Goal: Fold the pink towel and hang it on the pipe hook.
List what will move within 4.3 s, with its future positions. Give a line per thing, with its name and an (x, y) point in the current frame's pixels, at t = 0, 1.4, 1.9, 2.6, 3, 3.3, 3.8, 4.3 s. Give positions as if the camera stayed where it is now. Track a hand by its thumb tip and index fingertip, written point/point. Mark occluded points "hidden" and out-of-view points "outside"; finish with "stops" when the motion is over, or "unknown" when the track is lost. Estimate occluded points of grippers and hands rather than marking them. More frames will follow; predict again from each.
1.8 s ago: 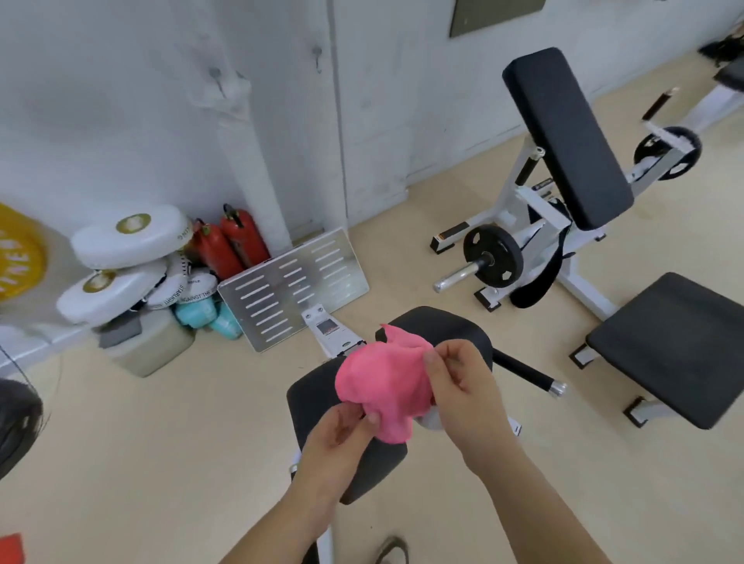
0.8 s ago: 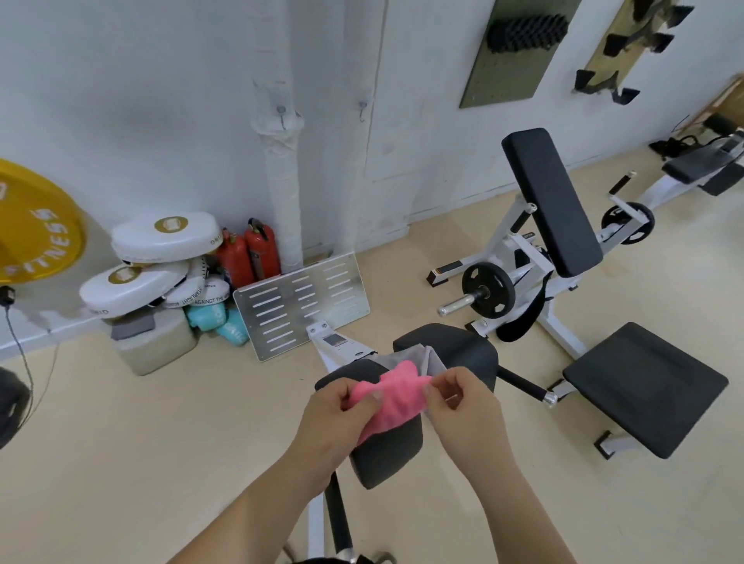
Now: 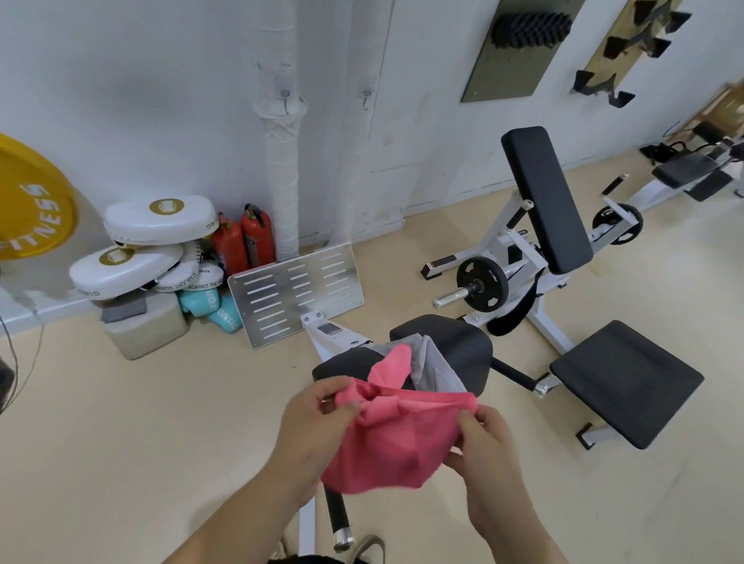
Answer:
pink towel: (395, 433) (531, 245) (500, 398) (544, 425) (537, 428) (509, 401) (436, 354) (429, 354)
left hand: (356, 404)/(360, 382) (428, 227)/(422, 218) (434, 443)/(435, 420) (474, 479)/(479, 474) (465, 462)/(480, 475) (442, 421)/(459, 436) (379, 338)/(381, 351) (388, 343)/(384, 349)
right hand: (460, 422)/(447, 413) (615, 177)/(631, 157) (557, 386)/(559, 387) (586, 398)/(585, 407) (586, 403)/(572, 409) (550, 373)/(543, 381) (456, 307)/(458, 317) (447, 316)/(444, 321)

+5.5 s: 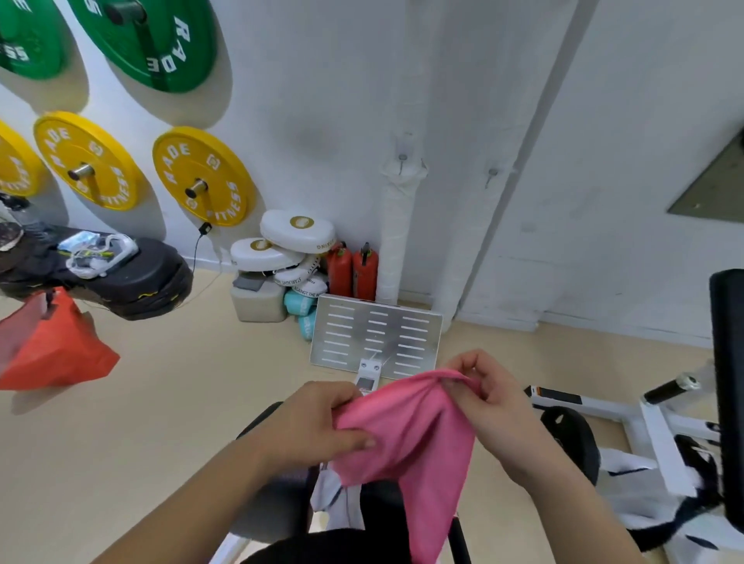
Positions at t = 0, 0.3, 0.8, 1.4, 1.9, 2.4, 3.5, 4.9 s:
pink towel: (418, 442) (387, 417) (381, 403) (372, 400) (363, 412) (305, 351) (276, 462) (260, 464)
left hand: (373, 441)/(357, 422) (339, 404)/(311, 390) (313, 364)/(326, 363) (319, 368)/(303, 361) (285, 376)/(288, 366) (222, 342)/(223, 338) (207, 449)/(213, 449) (228, 405)/(225, 422)
right hand: (446, 383)/(444, 382) (482, 396)/(475, 388) (467, 371)/(460, 391) (458, 395)/(452, 387) (463, 384)/(458, 371) (395, 353)/(390, 355) (336, 444)/(334, 445) (280, 434)/(276, 438)

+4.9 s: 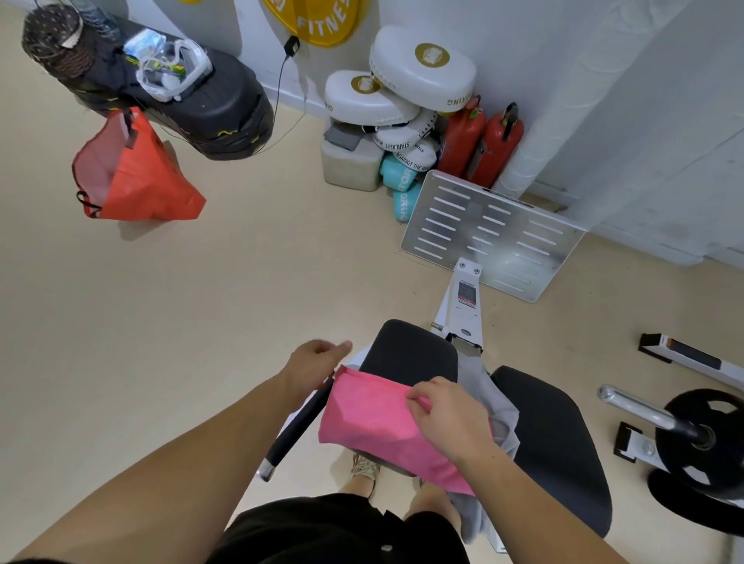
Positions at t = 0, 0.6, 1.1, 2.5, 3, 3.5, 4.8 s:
pink towel: (389, 424) (369, 407) (409, 427) (435, 429) (457, 459) outside (108, 147)
left hand: (352, 343)/(344, 357) (312, 359)/(304, 374) (407, 388)/(412, 383) (433, 423)/(433, 399) (449, 465)/(452, 425) outside (67, 123)/(67, 80)
right hand: (415, 396)/(406, 394) (426, 435)/(424, 419) (431, 452)/(424, 419) (460, 468)/(447, 415) (480, 494)/(497, 435) outside (163, 169)/(158, 136)

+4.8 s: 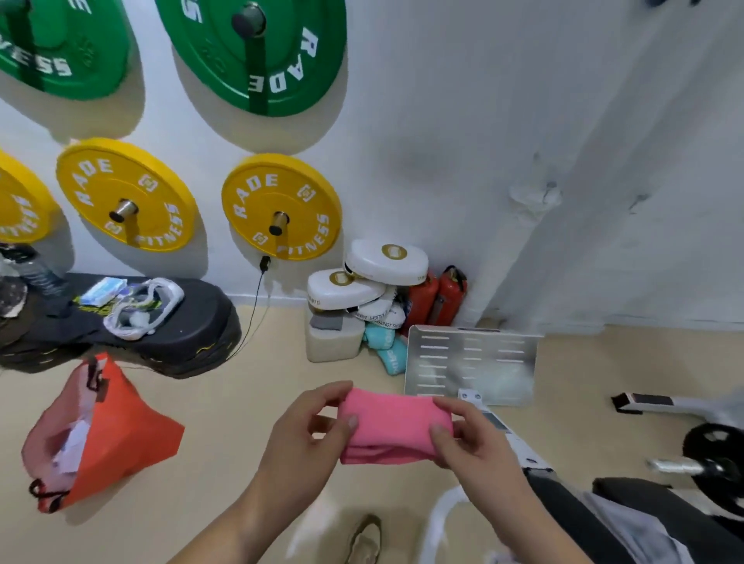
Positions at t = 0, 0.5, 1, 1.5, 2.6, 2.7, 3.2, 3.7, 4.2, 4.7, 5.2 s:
pink towel: (393, 426) (489, 260) (572, 176) (692, 125) (530, 215) (531, 216) (535, 217) (531, 219) (539, 210) (540, 206) (540, 203)
left hand: (351, 418)/(352, 384) (473, 222)/(485, 202) (559, 130)/(573, 115) (684, 87)/(705, 66) (526, 195)/(534, 187) (529, 194)/(539, 186) (549, 200)/(551, 189) (541, 208)/(551, 187) (554, 184)/(557, 177) (540, 191)/(547, 188) (538, 241)/(547, 240)
right hand: (433, 426)/(430, 402) (530, 239)/(533, 223) (610, 141)/(615, 134) (731, 100)/(743, 85) (562, 192)/(558, 187) (562, 191)/(558, 189) (562, 195)/(556, 192) (555, 196)/(549, 200) (564, 187)/(557, 194) (574, 189)/(570, 187) (582, 241)/(572, 244)

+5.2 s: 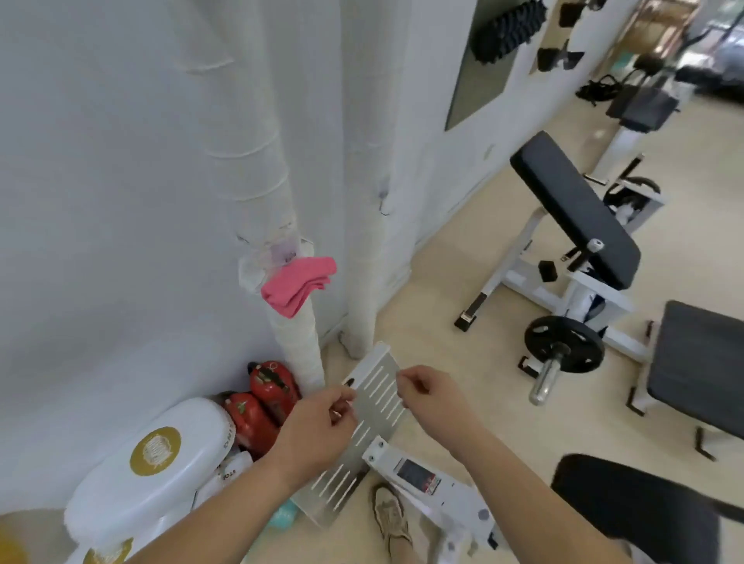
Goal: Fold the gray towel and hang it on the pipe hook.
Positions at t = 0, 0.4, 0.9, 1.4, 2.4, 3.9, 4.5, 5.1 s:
left hand: (352, 412)/(359, 395) outside outside outside outside unknown
right hand: (404, 379)/(395, 389) outside outside outside outside outside outside outside

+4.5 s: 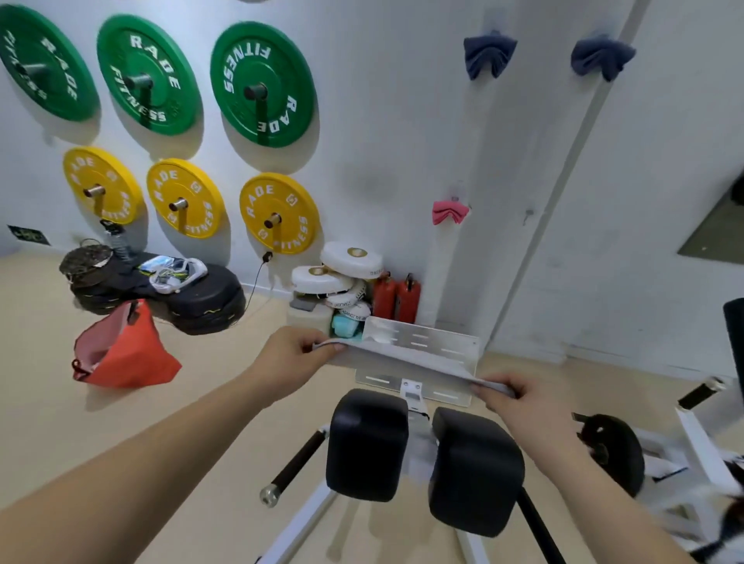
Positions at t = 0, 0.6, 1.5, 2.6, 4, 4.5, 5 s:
gray towel: (407, 372) (383, 472) (381, 366) (410, 321) (476, 287) (487, 281) (492, 274)
left hand: (338, 343)/(325, 363) (287, 470)/(280, 489) (341, 354)/(343, 362) (396, 344)/(405, 337) (439, 289)/(441, 283) (443, 273)/(434, 269) (445, 270)/(440, 262)
right hand: (472, 387)/(473, 385) (461, 498)/(457, 516) (440, 372)/(440, 378) (406, 330)/(407, 312) (535, 300)/(531, 296) (548, 305)/(538, 298) (553, 316)/(540, 306)

